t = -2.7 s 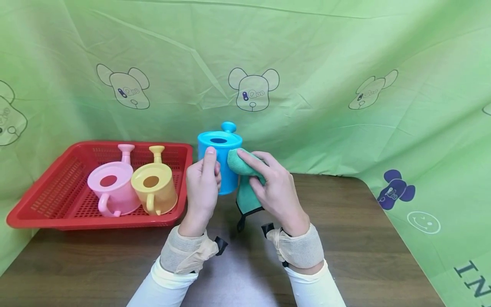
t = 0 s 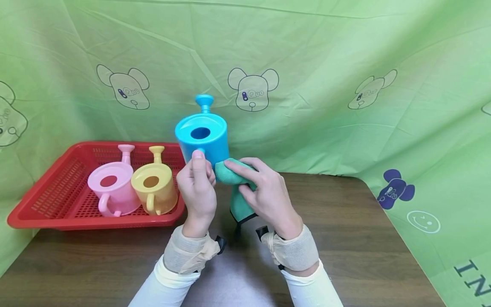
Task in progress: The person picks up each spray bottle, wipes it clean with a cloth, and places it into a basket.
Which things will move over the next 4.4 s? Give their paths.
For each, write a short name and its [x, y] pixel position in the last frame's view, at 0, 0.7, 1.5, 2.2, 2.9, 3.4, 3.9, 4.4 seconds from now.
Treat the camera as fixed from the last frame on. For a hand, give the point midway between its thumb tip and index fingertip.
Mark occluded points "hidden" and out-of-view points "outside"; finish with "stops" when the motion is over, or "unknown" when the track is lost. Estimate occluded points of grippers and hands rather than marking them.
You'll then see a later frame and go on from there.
blue watering can: [203, 145] [220, 150] [225, 151] [232, 158] [224, 153] [214, 147] [211, 146] [217, 150]
green cleaning cloth: [237, 185] [245, 176] [252, 172] [264, 168] [257, 172] stops
left hand: [209, 166] [217, 170] [211, 168] [202, 167] [188, 164] [178, 162] [174, 161] [178, 161]
right hand: [238, 173] [254, 159] [265, 154] [277, 149] [268, 155] [265, 158] stops

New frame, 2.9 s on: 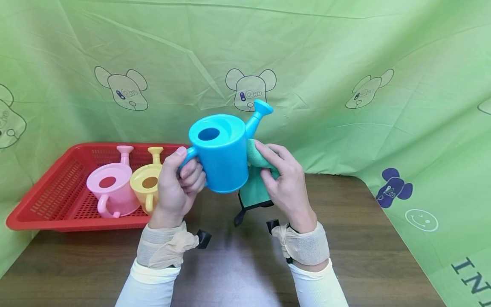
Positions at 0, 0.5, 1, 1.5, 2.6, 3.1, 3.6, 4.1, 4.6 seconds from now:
blue watering can: [221, 153] [212, 147] [209, 146] [214, 151] [232, 160] [237, 160] [237, 160] [223, 160] [220, 175]
green cleaning cloth: [255, 172] [253, 176] [252, 177] [253, 176] [270, 165] [270, 164] [269, 163] [275, 162] [279, 161]
left hand: [185, 165] [175, 163] [171, 162] [176, 161] [199, 169] [210, 178] [210, 179] [190, 181] [185, 190]
right hand: [266, 155] [263, 158] [261, 159] [262, 157] [283, 147] [283, 147] [285, 145] [296, 141] [295, 142]

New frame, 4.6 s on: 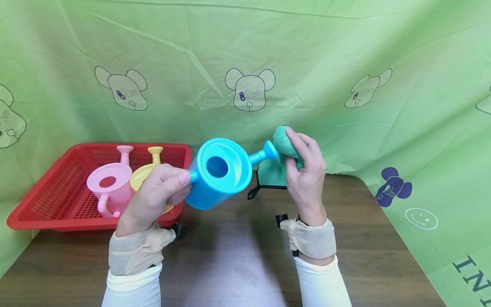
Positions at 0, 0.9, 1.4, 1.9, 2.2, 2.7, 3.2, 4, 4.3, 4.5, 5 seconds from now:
blue watering can: [219, 173] [220, 172] [220, 168] [209, 150] [202, 140] [200, 141] [197, 145] [199, 142] [191, 137] [185, 135] [180, 134]
green cleaning cloth: [278, 159] [262, 170] [264, 179] [257, 174] [250, 173] [246, 171] [233, 177] [244, 169] [239, 175] [234, 182] [229, 191]
left hand: [185, 189] [172, 182] [169, 174] [157, 161] [156, 157] [166, 161] [166, 162] [165, 167] [157, 168] [152, 167] [147, 166]
right hand: [294, 141] [277, 147] [264, 154] [261, 153] [260, 152] [256, 154] [240, 166] [258, 152] [248, 158] [239, 166] [229, 179]

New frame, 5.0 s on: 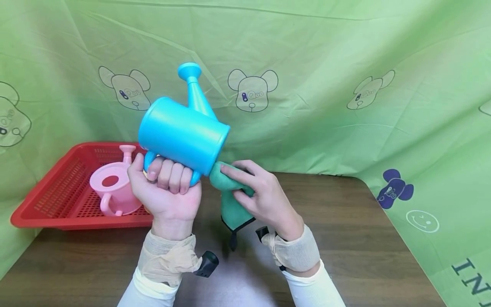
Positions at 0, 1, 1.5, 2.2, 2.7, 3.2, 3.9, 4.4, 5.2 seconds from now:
blue watering can: [183, 135] [199, 139] [204, 140] [201, 137] [204, 138] [211, 141] [223, 145] [217, 150] [232, 166]
green cleaning cloth: [231, 192] [239, 181] [247, 173] [246, 178] [250, 175] [247, 175] [254, 173] [256, 171] [266, 168]
left hand: [150, 166] [165, 165] [168, 165] [162, 168] [157, 163] [181, 170] [205, 182] [215, 187] [240, 196]
right hand: [231, 179] [248, 165] [260, 157] [257, 157] [262, 155] [261, 155] [267, 152] [269, 151] [274, 154]

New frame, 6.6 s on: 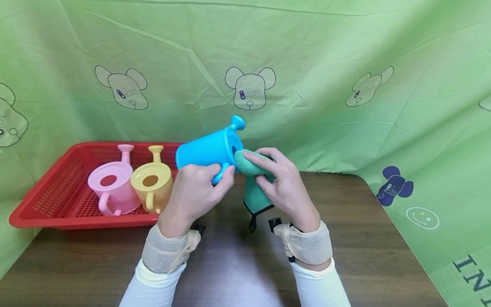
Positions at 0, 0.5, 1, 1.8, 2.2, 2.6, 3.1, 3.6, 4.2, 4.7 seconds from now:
blue watering can: [211, 152] [215, 158] [215, 161] [233, 170] [235, 169] [251, 186] [266, 226] [271, 250] [277, 260] hidden
green cleaning cloth: [252, 179] [253, 177] [250, 173] [282, 165] [298, 159] [288, 158] [265, 177] [268, 194] [248, 200] hidden
left hand: [225, 182] [232, 187] [231, 190] [233, 202] [213, 202] [210, 211] [217, 228] [229, 238] [234, 244] unknown
right hand: [257, 164] [258, 161] [257, 162] [293, 151] [314, 142] [298, 152] [281, 181] [287, 196] [254, 202] unknown

